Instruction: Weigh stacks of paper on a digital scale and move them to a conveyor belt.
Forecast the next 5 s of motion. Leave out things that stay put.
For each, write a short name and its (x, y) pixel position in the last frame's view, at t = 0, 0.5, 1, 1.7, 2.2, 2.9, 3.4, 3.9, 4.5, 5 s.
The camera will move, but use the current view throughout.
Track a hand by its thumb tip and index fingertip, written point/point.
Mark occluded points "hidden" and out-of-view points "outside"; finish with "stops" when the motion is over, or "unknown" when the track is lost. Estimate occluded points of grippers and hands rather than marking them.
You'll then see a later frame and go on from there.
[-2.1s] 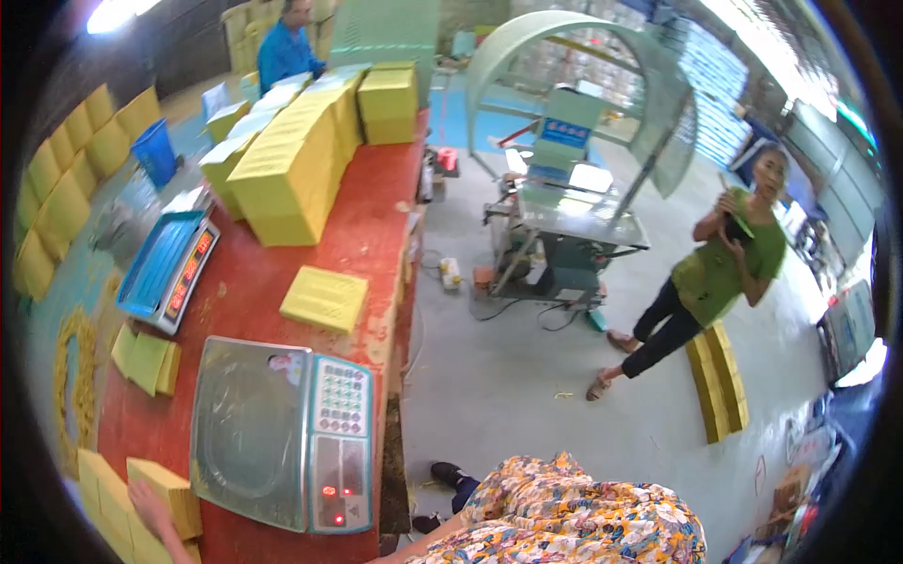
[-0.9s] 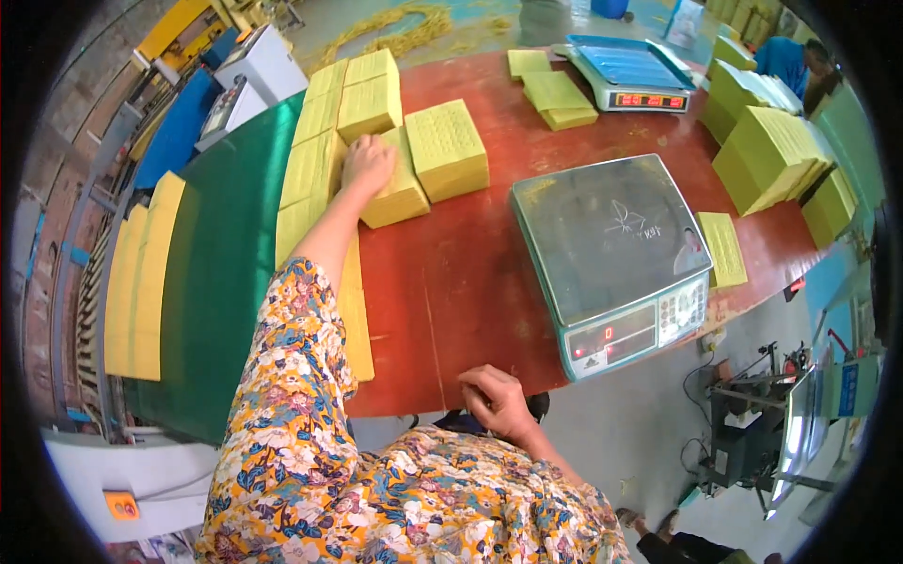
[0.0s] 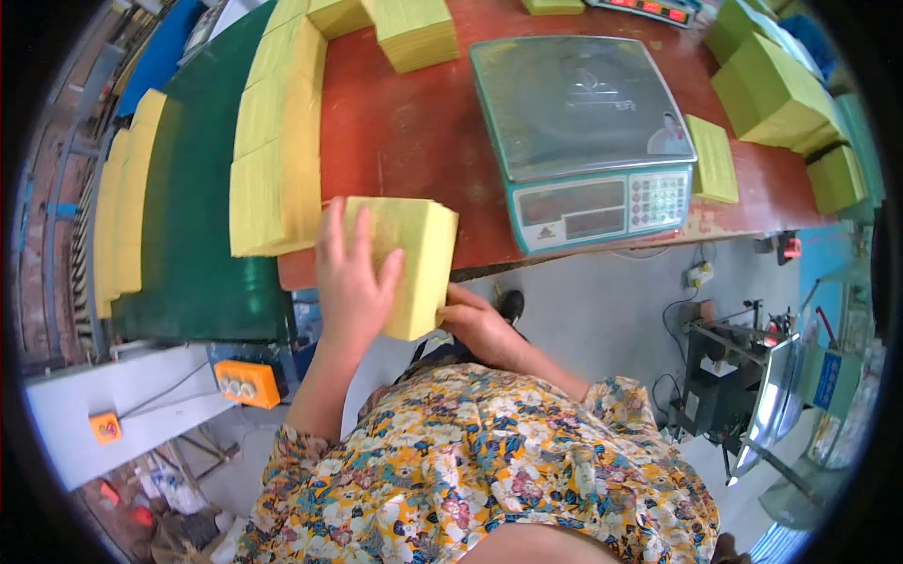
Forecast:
yellow embossed paper stack: (402, 264) (499, 135) (598, 67) (595, 79) stops
yellow embossed paper stack: (339, 14) (339, 14) (339, 14) (339, 14) (356, 11) (378, 77) (394, 223) (376, 245) (395, 259) (391, 299)
yellow embossed paper stack: (415, 32) (415, 32) (415, 32) (415, 32) (426, 12) (434, 5) stops
left hand: (391, 255)/(368, 212) (430, 160)/(456, 140) (531, 78)/(553, 92) outside outside (374, 44)/(366, 41) (417, 275)/(398, 202) (355, 301)/(317, 270) (346, 291)/(379, 266) (341, 317)/(357, 284)
right hand: (440, 308)/(420, 291) (555, 218)/(568, 150) (618, 84)/(611, 50) (371, 82)/(358, 47) (409, 54)/(398, 32) (388, 35)/(387, 15) (380, 180)/(369, 153) (411, 224)/(414, 186) (400, 245)/(431, 222) (452, 280)/(465, 245)

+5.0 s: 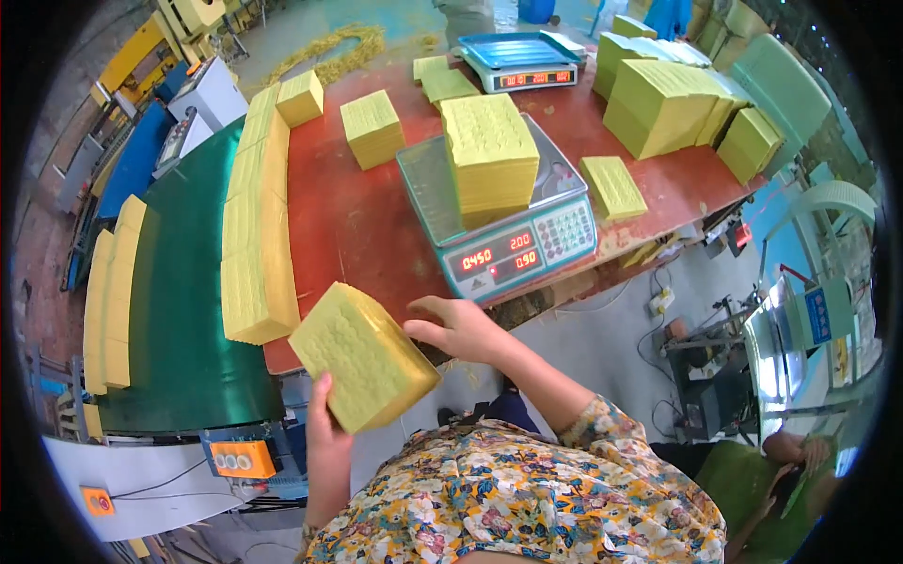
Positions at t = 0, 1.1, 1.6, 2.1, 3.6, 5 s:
yellow embossed paper stack: (490, 158) (490, 158) (490, 158) (481, 170) (494, 174) (530, 220)
yellow embossed paper stack: (363, 358) (473, 98) (474, 104) (463, 98) (484, 116) (515, 138)
left hand: (323, 373)/(334, 351) (436, 64)/(438, 79) (412, 74)/(421, 90) (427, 122)/(435, 120) (432, 401)/(445, 397) (459, 191)/(463, 189)
right hand: (406, 328)/(415, 306) (516, 97)/(502, 109) (519, 107)/(506, 117) (507, 95)/(480, 102) (555, 392)/(541, 391) (553, 234)/(567, 191)

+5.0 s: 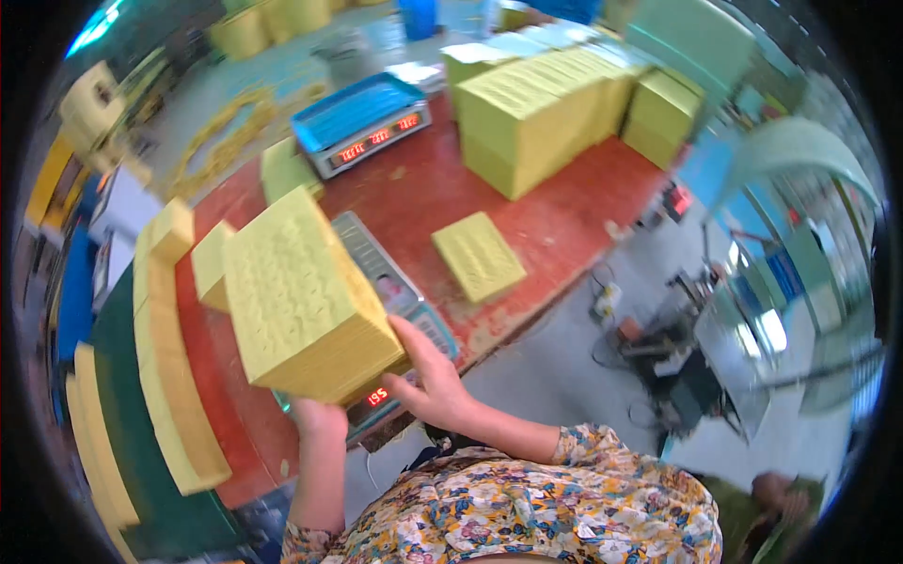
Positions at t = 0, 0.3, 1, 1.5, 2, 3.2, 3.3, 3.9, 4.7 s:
yellow embossed paper stack: (360, 369) (375, 364) (560, 267) (649, 209) (656, 195) hidden hidden hidden hidden
yellow embossed paper stack: (303, 299) (308, 298) (529, 242) (645, 156) (653, 147) hidden hidden hidden hidden
yellow embossed paper stack: (172, 230) (172, 230) (172, 230) (172, 230) (172, 230) (172, 230) (172, 230) (172, 230) (191, 223)
left hand: (286, 354)/(302, 334) (227, 310)/(252, 281) (499, 255)/(492, 232) (638, 159)/(611, 123) (648, 192)/(665, 157) (341, 398)/(322, 374) (325, 409)/(307, 387) (191, 411)/(181, 396) (185, 196)/(180, 189)
right hand: (390, 376)/(398, 317) (429, 342)/(419, 331) (576, 291)/(546, 280) (653, 222)/(640, 223) (631, 228)/(632, 236) (359, 417)/(339, 405) (343, 428)/(326, 416) (261, 449)/(241, 431) (308, 452)/(305, 441)

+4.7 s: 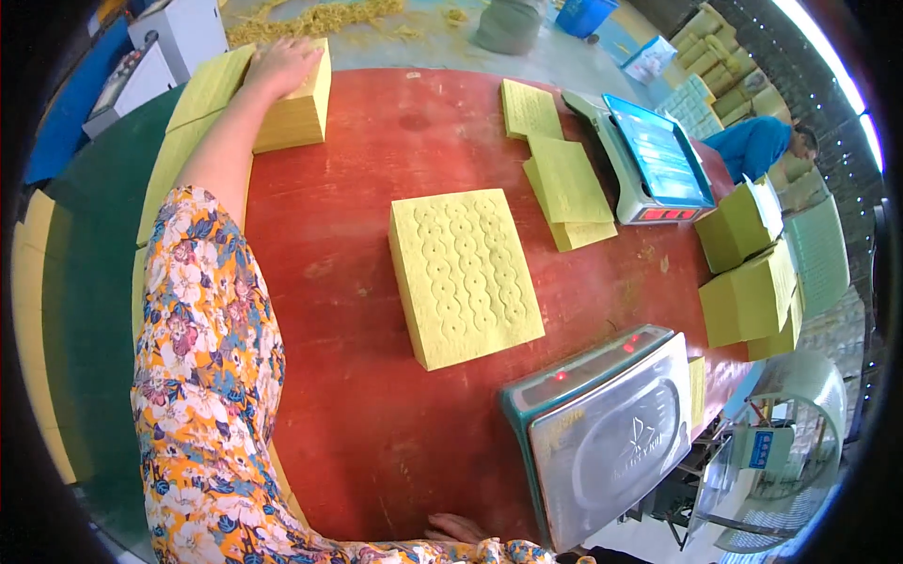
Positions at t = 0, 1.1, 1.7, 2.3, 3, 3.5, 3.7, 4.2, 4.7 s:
yellow embossed paper stack: (293, 96) (431, 556) (405, 555) (394, 556) (483, 563) (675, 448) (651, 426) (652, 452) (655, 454)
yellow embossed paper stack: (464, 276) (464, 276) (464, 276) (464, 276) (464, 276) (464, 276) (464, 276) (464, 276) (426, 275)
left hand: (318, 51)/(308, 33) outside/(453, 542) outside/(423, 555) outside/(373, 556) outside (632, 485)/(629, 454) (610, 450)/(625, 419) (555, 511)/(550, 484) (569, 282)/(524, 240)
right hand: (437, 538)/(427, 521) outside (456, 563)/(452, 532) outside/(478, 550) (528, 554)/(497, 548) (728, 467)/(743, 438) (703, 447)/(713, 417) (686, 453)/(694, 428) (691, 451)/(694, 421)

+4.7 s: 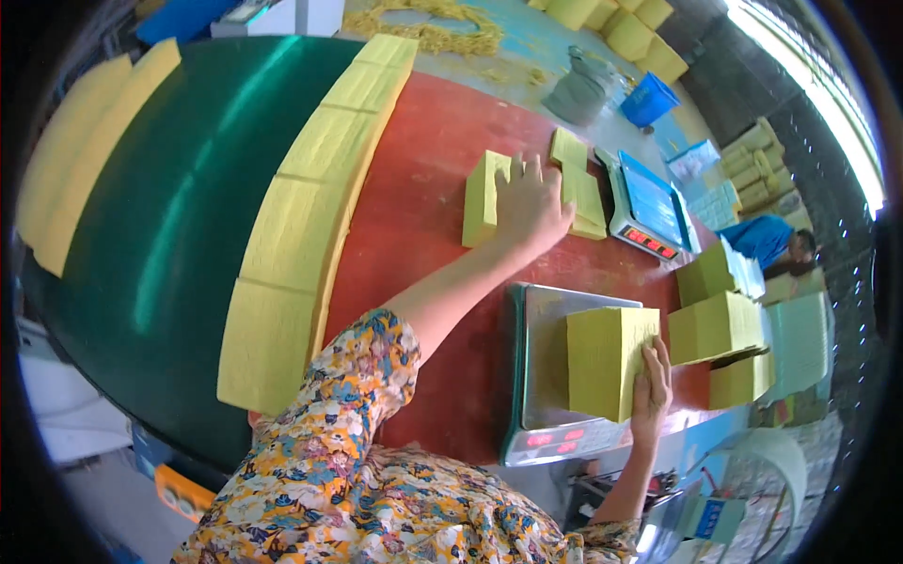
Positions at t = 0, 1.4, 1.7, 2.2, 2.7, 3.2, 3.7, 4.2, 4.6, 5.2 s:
yellow embossed paper stack: (491, 199) (435, 228) (431, 220) (395, 391) (447, 449) (424, 433) (382, 448) (395, 483) (414, 496) (516, 490)
left hand: (571, 202)/(553, 176) (478, 230)/(491, 189) (476, 229)/(482, 186) (436, 410)/(463, 355) (440, 513)/(462, 483) (388, 469)/(407, 444) (356, 462)/(369, 438) (351, 480)/(390, 469) (362, 494)/(388, 474) (466, 520)/(476, 472)
right hand: (645, 374)/(647, 348) (651, 471)/(658, 459) (592, 493)/(603, 481) (540, 517)/(534, 510) (513, 512)/(525, 496) (444, 435)/(462, 414) (436, 470)/(444, 449) (468, 524)/(466, 490) (476, 535)/(487, 503) (562, 495)/(558, 470)

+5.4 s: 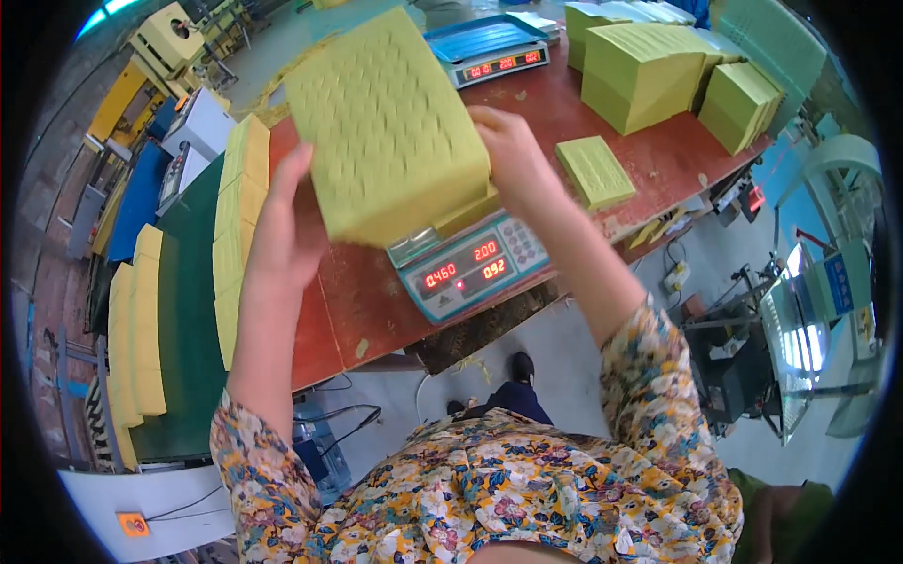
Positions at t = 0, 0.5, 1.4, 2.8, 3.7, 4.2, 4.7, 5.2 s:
yellow embossed paper stack: (388, 127) (412, 107) (401, 125) (418, 115) (418, 115) (418, 115) (418, 115) (460, 137)
left hand: (295, 153)/(338, 149) (349, 99)/(381, 130) (320, 157)/(339, 156) outside unknown
right hand: (450, 134)/(437, 132) (442, 114)/(438, 123) (472, 136)/(455, 133) (459, 342)/(440, 343) (580, 408)/(564, 405) (582, 369)/(568, 365) (482, 149)/(472, 145) (532, 189)/(518, 178)

